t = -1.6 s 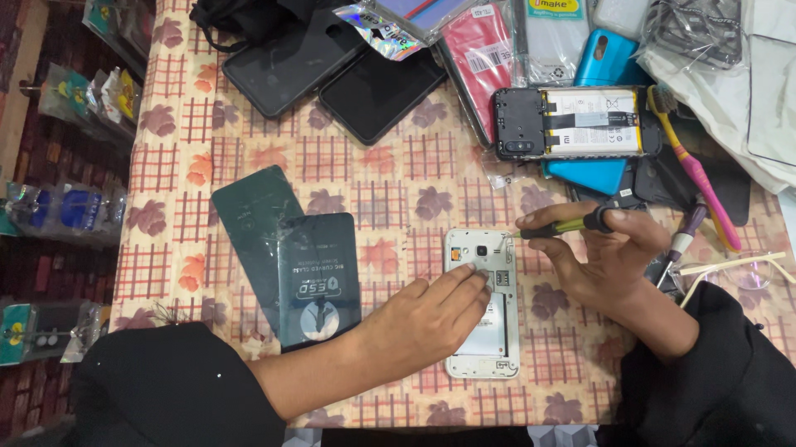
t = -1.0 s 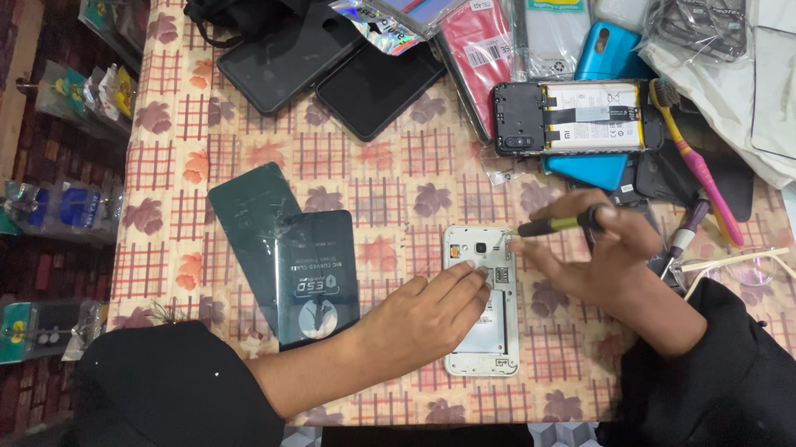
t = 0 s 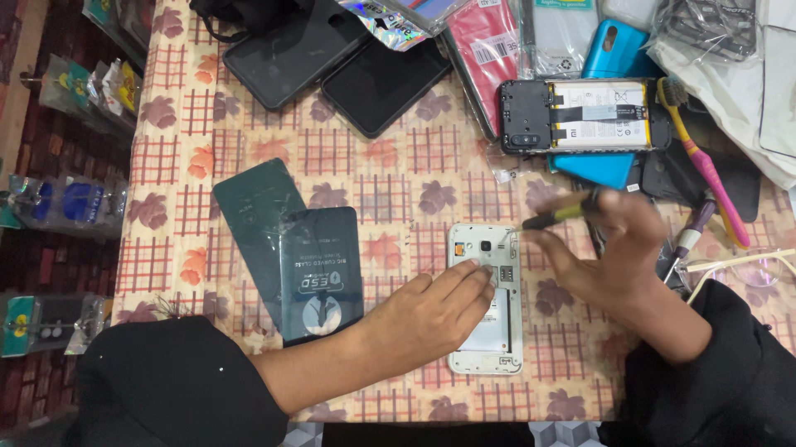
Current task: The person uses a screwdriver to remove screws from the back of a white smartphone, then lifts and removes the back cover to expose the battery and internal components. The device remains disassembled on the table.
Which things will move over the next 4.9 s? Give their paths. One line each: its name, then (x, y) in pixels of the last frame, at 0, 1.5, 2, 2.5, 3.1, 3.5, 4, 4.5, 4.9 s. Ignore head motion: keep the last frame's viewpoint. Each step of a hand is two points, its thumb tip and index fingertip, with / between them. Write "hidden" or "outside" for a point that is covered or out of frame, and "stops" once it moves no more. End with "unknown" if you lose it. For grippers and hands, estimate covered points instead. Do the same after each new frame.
green and black screwdriver: (566, 212) (504, 211) (492, 221) (492, 208) (498, 214) (498, 212) (491, 215) (498, 207) (490, 212)
right hand: (528, 232)/(600, 192) (485, 230)/(530, 198) (481, 231)/(513, 207) (477, 226)/(514, 178) (466, 239)/(525, 195) (472, 224)/(518, 194) (481, 224)/(520, 200) (476, 229)/(520, 195) (474, 222)/(511, 183)

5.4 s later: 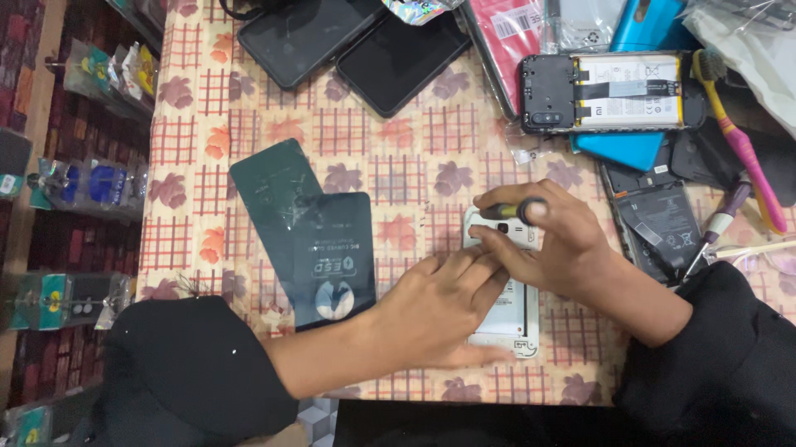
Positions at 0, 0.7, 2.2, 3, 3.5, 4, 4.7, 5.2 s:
green and black screwdriver: (510, 211) (649, 215) (640, 239) (624, 238) (617, 242) (662, 245) (739, 186) (734, 187)
white smartphone: (501, 283) (499, 263) stops
left hand: (501, 356)/(491, 269) (504, 346)/(494, 241) (492, 316)/(491, 311) (489, 330)/(483, 318) (486, 328)/(492, 323) (494, 337)/(495, 324) stops
right hand: (480, 231)/(525, 201) (590, 258)/(724, 182) (603, 273)/(678, 217) (582, 270)/(689, 204) (577, 271)/(670, 204) (609, 269)/(623, 229) (709, 191)/(724, 184) (693, 204)/(708, 193)

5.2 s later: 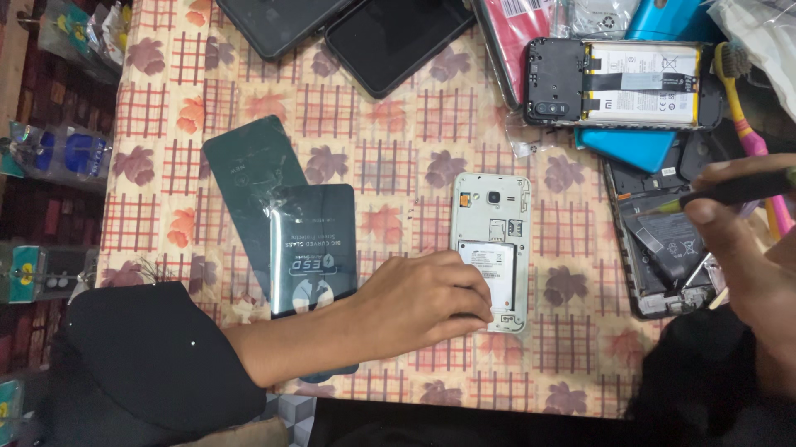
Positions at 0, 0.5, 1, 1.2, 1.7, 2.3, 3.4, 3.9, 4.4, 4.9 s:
green and black screwdriver: (740, 190) (561, 342) (545, 341) (538, 359) (532, 347) (537, 349) (540, 336) (646, 380) outside outside
left hand: (479, 330)/(478, 319) (460, 252)/(462, 244) (450, 232)/(451, 225) (450, 230)/(450, 222) (423, 192)/(420, 184) (401, 195)/(399, 196) (407, 199)/(412, 179) (427, 205)/(425, 188) stops
right hand: (695, 206)/(712, 195) (530, 362)/(560, 329) (512, 343)/(577, 309) (538, 361)/(502, 341) (498, 359)/(552, 352) (512, 372)/(496, 334) (580, 350)/(498, 337) (651, 379)/(564, 354) outside outside

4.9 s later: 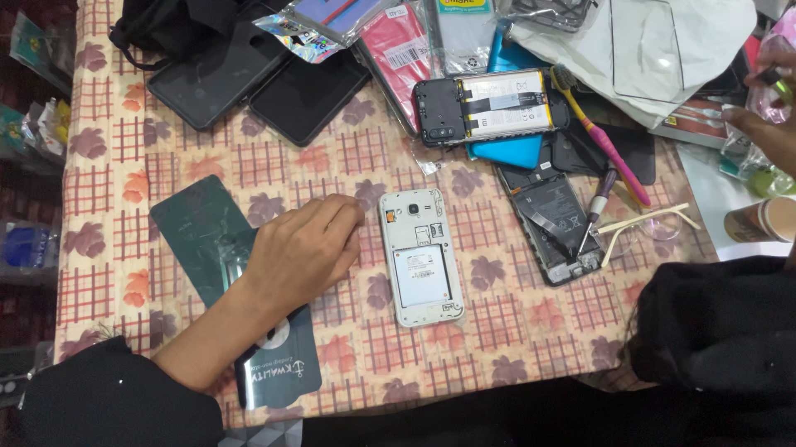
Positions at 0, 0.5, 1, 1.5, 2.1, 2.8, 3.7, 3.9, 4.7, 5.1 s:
green and black screwdriver: (781, 89) (756, 85) (749, 88) hidden hidden hidden hidden hidden hidden hidden
green and black screwdriver: hidden hidden hidden hidden hidden hidden (516, 279) (517, 281) (533, 301) (540, 303)
white bag: (641, 52) (641, 52) (641, 52) (641, 52) (648, 22) (634, 18) (562, 64) stops
black-rimmed clear screen glass: (647, 50) (647, 50) (647, 50) (647, 50) (647, 50) (628, 3) (571, 31) stops
left hand: (352, 232)/(349, 218) (353, 235)/(351, 221) (357, 234)/(353, 220) (366, 242)/(360, 233) (372, 245)/(368, 234) (374, 252)/(370, 236) (411, 300)/(395, 288) (411, 300)/(394, 290) (410, 299)/(393, 288) (412, 302)/(401, 284)
right hand: (734, 108)/(754, 68) (728, 92)/(740, 66) (724, 96)/(736, 74) (689, 89)/(680, 52) (594, 109)/(641, 74) (604, 90)/(615, 64) (527, 275)/(559, 262) (532, 275)/(576, 261) (572, 319)/(507, 298) (571, 315)/(526, 289)

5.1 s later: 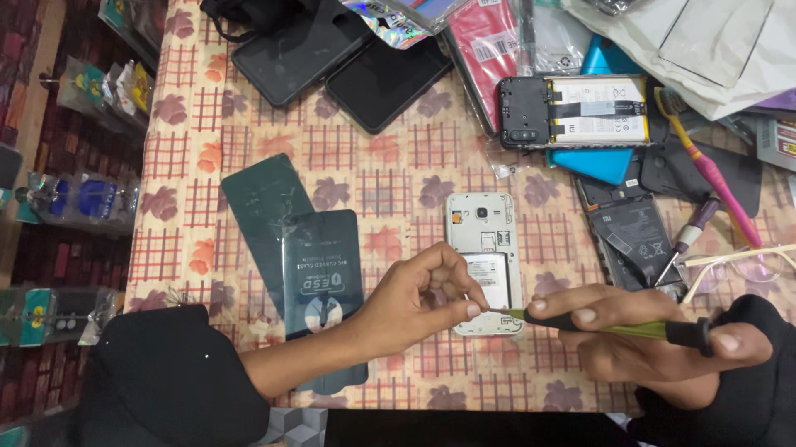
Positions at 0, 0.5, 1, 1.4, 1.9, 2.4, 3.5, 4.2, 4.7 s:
green and black screwdriver: (616, 328) (618, 327) (555, 342) (543, 345) (518, 361) (523, 332) (516, 310) (506, 324) (606, 288)
left hand: (476, 308)/(465, 288) (474, 312)/(479, 273) (452, 261)/(450, 235) (452, 261)/(452, 232) (414, 236)/(418, 223) (402, 241)/(407, 232) (456, 274)/(465, 246) (463, 299)/(477, 261) (469, 306)/(481, 264)
right hand: (651, 346)/(603, 311) (594, 364)/(604, 314) (617, 352)/(532, 344) (585, 353)/(510, 345) (521, 365)/(486, 330) (513, 363)/(522, 331) (494, 351)/(546, 301) (490, 351)/(513, 323) (546, 303)/(562, 273)

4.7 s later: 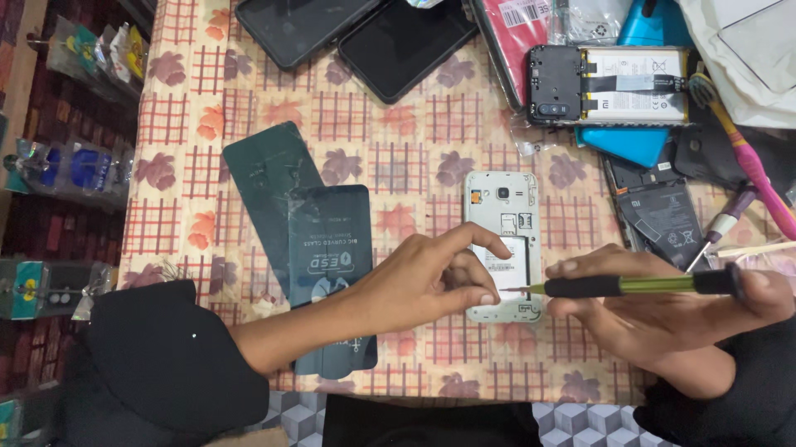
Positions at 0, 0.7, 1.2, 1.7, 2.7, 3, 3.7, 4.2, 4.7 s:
green and black screwdriver: (634, 286) (619, 316) (634, 333) (633, 336) (605, 356) (602, 357) (590, 344) (585, 349) (581, 347)
left hand: (486, 298)/(500, 255) (486, 301)/(505, 261) (487, 309)/(505, 268) (486, 311)/(508, 265) (471, 259)/(487, 213) (472, 260)/(485, 214) (426, 214)/(435, 196) (409, 222)/(418, 215) (450, 247)/(455, 224)
right hand: (567, 298)/(586, 268) (589, 345)/(569, 302) (567, 348)/(572, 304) (576, 350)/(566, 312) (663, 366)/(562, 337) (654, 364)/(557, 336) (589, 362)/(546, 323) (591, 349)/(556, 328) (555, 362)/(612, 342)

